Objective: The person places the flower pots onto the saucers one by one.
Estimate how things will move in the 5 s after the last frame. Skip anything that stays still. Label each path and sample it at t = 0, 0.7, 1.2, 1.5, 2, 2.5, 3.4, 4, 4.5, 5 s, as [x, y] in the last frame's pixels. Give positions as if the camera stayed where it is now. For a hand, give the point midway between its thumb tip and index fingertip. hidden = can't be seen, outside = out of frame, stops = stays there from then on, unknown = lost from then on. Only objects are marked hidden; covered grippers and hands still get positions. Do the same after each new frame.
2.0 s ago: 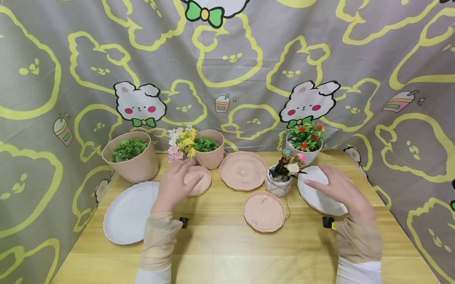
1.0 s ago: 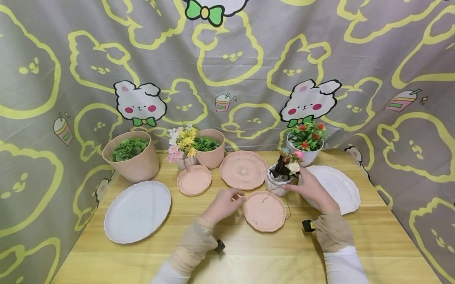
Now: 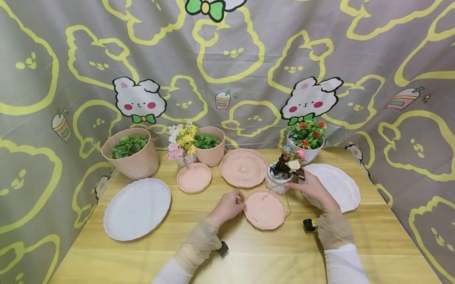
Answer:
small white textured pot with pink and cream roses: [281, 175] [281, 175] [281, 175] [282, 174] [282, 169] [271, 181] [264, 193] [265, 194] [271, 195] [271, 195]
left hand: [246, 205] [246, 206] [246, 206] [246, 207] [245, 204] [246, 202] [245, 202] [245, 202] [242, 193] [242, 179]
right hand: [290, 176] [285, 176] [285, 177] [287, 175] [289, 170] [278, 180] [270, 193] [271, 191] [281, 191] [303, 179]

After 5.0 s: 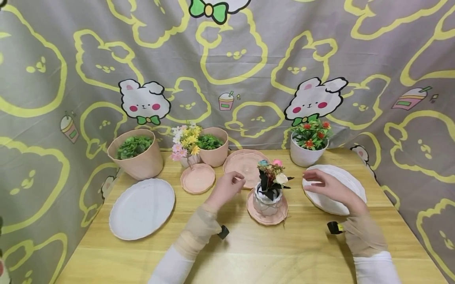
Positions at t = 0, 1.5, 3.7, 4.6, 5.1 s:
left hand: [245, 180] [287, 128] unknown
right hand: [306, 180] [370, 187] [370, 196] stops

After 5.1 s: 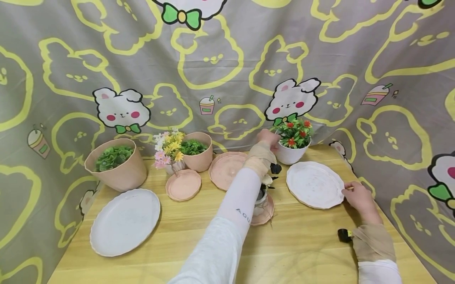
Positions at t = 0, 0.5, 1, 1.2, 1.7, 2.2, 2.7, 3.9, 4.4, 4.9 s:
white pot with red flowers: [292, 144] [305, 142] [316, 152] [319, 157] [324, 167] stops
left hand: [277, 138] [290, 137] [299, 144] [301, 149] [307, 157] [308, 161] [308, 157] [276, 131] [248, 132] [222, 137]
right hand: [349, 190] [349, 190] [349, 190] [349, 190] [349, 190] [348, 190] [349, 190] [355, 188] [360, 186] [349, 193]

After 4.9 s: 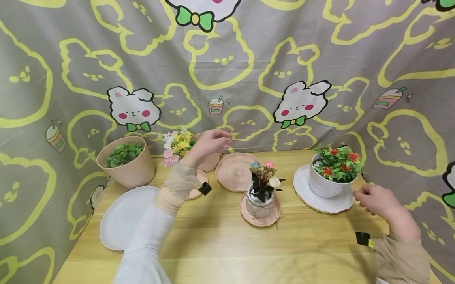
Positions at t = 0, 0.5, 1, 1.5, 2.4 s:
left hand: [231, 137] [208, 140] [200, 149] [202, 157] [202, 161]
right hand: [359, 197] [347, 191] [331, 177] [307, 168] [285, 156]

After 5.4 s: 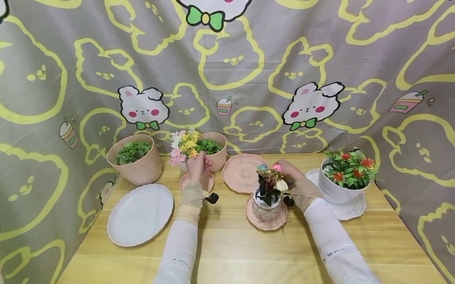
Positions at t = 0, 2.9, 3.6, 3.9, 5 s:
smaller pink pot with green plant: [211, 151] [249, 159] stops
left hand: [204, 157] [237, 162] [238, 164] [237, 162] [200, 163]

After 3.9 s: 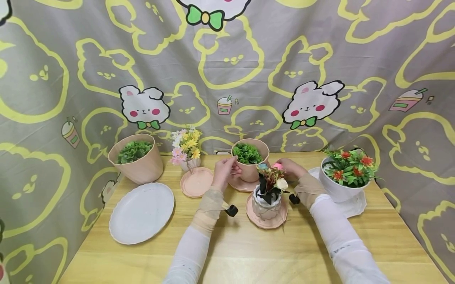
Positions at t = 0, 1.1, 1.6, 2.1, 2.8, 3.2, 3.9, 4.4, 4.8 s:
left hand: [237, 161] [200, 162] [184, 160] [172, 162] [181, 168] [182, 166] [187, 158] stops
right hand: [276, 170] [281, 149] [264, 145] [241, 152] [215, 168] [211, 175] [211, 180] stops

